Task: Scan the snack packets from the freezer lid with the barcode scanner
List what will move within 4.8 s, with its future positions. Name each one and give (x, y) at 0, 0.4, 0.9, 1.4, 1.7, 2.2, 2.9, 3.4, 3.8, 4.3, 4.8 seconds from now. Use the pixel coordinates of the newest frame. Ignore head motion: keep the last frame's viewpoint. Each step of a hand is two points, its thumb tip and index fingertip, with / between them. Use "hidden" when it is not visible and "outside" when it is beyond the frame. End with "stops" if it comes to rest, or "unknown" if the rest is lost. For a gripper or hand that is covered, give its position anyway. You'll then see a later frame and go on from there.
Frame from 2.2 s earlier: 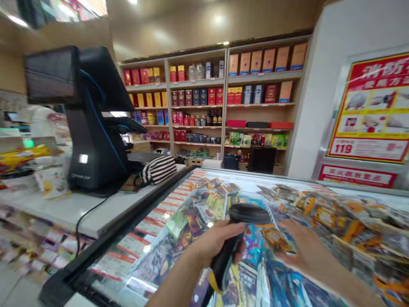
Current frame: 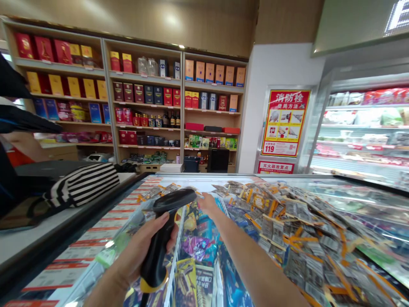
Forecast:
black and yellow barcode scanner: (163, 229) (178, 241) (176, 241) (178, 242) (179, 243) (181, 251) (186, 257) (150, 236) (152, 234) (146, 231) (162, 240)
orange-edged snack packet: hidden hidden (230, 210) (231, 206) (227, 222) (229, 209) (229, 206) (209, 201) (196, 199) (182, 197) hidden
left hand: (171, 215)/(180, 221) (186, 228)/(190, 241) (185, 226)/(190, 238) (186, 232)/(192, 238) (185, 232)/(190, 240) (191, 238)/(188, 253) (197, 244)/(193, 253) (165, 215)/(163, 231) (168, 215)/(166, 229) (157, 212)/(158, 225) (176, 222)/(176, 235)
right hand: (202, 200)/(201, 195) (250, 207)/(251, 209) (234, 218)/(236, 211) (234, 214)/(232, 204) (231, 222)/(232, 223) (234, 209)/(232, 205) (230, 207)/(230, 204) (212, 196)/(210, 193) (211, 208)/(209, 204) (185, 202)/(185, 198) (271, 241)/(270, 233)

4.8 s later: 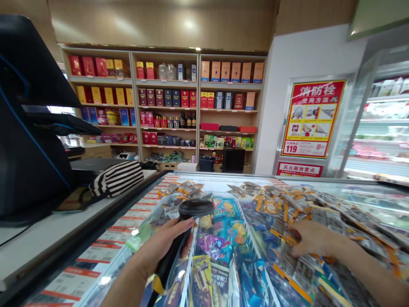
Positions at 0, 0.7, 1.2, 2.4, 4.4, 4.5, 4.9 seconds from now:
black and yellow barcode scanner: (181, 233) (194, 240) (208, 253) (63, 284) outside outside (153, 306)
orange-edged snack packet: (286, 236) (241, 218) (252, 211) hidden hidden hidden hidden
orange-edged snack packet: hidden hidden hidden hidden hidden (272, 267) (264, 239)
left hand: (194, 217)/(194, 229) (205, 229)/(201, 242) (215, 247)/(212, 257) (86, 259)/(96, 268) outside outside (168, 273)/(176, 287)
right hand: (293, 248)/(291, 239) (251, 206)/(252, 205) (257, 197)/(256, 196) unknown

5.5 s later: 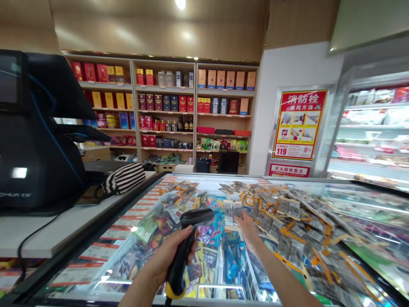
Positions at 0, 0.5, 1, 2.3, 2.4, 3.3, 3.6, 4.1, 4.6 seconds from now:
black and yellow barcode scanner: (186, 243) (177, 235) (127, 250) (173, 249) (172, 249) (176, 256) (158, 246) (150, 257) (171, 256)
orange-edged snack packet: hidden hidden hidden (232, 235) (232, 222) (229, 219) hidden hidden hidden
left hand: (191, 226)/(195, 238) (183, 222)/(187, 233) (140, 234)/(142, 242) (183, 235)/(185, 245) (182, 235)/(185, 245) (187, 239)/(187, 251) (170, 233)/(172, 243) (163, 240)/(166, 251) (183, 239)/(180, 252)

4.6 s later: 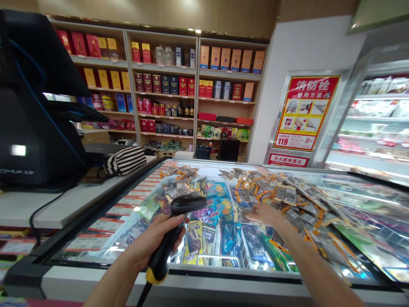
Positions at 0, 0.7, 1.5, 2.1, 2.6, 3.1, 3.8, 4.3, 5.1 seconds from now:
black and yellow barcode scanner: (174, 229) (181, 228) (115, 235) (162, 232) (168, 233) (168, 233) (176, 234) (165, 231) (158, 233)
orange-edged snack packet: (247, 215) (232, 198) (190, 190) hidden hidden hidden hidden hidden hidden
orange-edged snack packet: hidden hidden hidden (236, 203) (233, 204) (229, 202) (232, 193) (227, 196) hidden
left hand: (185, 215)/(182, 227) (191, 214)/(190, 225) (128, 219)/(133, 224) (173, 218)/(175, 229) (180, 218)/(179, 227) (180, 218)/(180, 227) (186, 219)/(185, 229) (176, 217)/(177, 226) (171, 216)/(169, 229)
right hand: (248, 215)/(253, 213) (238, 202)/(238, 198) (196, 189)/(194, 185) (242, 204)/(237, 200) (237, 204)/(234, 196) (236, 202)/(238, 200) (236, 201)/(239, 196) (232, 199)/(236, 196) (235, 197)/(237, 196)

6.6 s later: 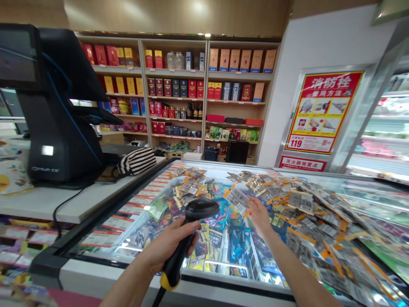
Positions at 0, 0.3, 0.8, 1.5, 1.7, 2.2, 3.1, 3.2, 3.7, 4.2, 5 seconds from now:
black and yellow barcode scanner: (187, 235) (167, 231) (154, 236) (180, 240) (181, 238) (182, 242) (160, 243) (155, 242) (173, 237) (182, 235) (186, 236)
orange-edged snack packet: hidden hidden hidden (257, 223) (250, 218) (234, 204) (220, 188) (201, 184) hidden hidden hidden
orange-edged snack packet: hidden hidden hidden hidden hidden hidden hidden hidden (254, 184) (244, 197) (240, 200)
left hand: (198, 222)/(195, 231) (179, 215)/(180, 228) (167, 223)/(167, 234) (192, 225)/(192, 233) (193, 224)/(193, 233) (195, 226)/(196, 237) (174, 224)/(175, 236) (170, 224)/(169, 236) (185, 225)/(185, 235) (194, 221)/(193, 231) (199, 223)/(196, 230)
right hand: (249, 201)/(247, 199) (244, 197)/(243, 196) (219, 198)/(217, 194) (258, 224)/(263, 211) (254, 226)/(255, 205) (242, 202)/(242, 200) (226, 186)/(225, 185) (211, 183)/(210, 181) (255, 194)/(255, 188) (250, 202)/(248, 199) (246, 202)/(244, 201)

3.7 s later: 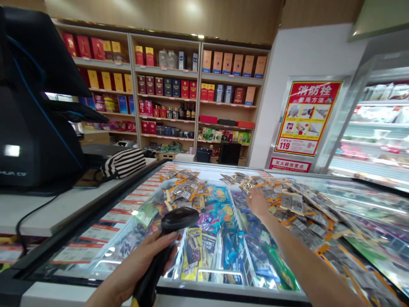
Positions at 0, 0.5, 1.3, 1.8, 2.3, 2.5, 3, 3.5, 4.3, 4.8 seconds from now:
black and yellow barcode scanner: (164, 249) (173, 245) (178, 247) (187, 255) (186, 262) (185, 261) (172, 253) (129, 246) (169, 227) (173, 238)
orange-edged snack packet: (247, 187) (238, 200) (234, 203) (234, 201) (235, 201) (235, 201) (232, 201) (201, 189) hidden hidden
orange-edged snack packet: hidden hidden hidden hidden hidden hidden hidden hidden (226, 179) (237, 202)
left hand: (177, 234)/(177, 245) (187, 229)/(185, 240) (193, 231)/(189, 239) (198, 240)/(196, 248) (199, 247)/(200, 255) (198, 246)/(199, 255) (185, 238)/(186, 246) (143, 229)/(142, 244) (174, 220)/(175, 230) (183, 228)/(182, 238)
right hand: (248, 197)/(248, 190) (244, 204)/(242, 201) (240, 205)/(238, 204) (241, 203)/(238, 201) (241, 202)/(239, 200) (242, 202)/(237, 199) (239, 203)/(236, 199) (204, 182)/(204, 179) (220, 184)/(222, 177) (238, 201)/(240, 204)

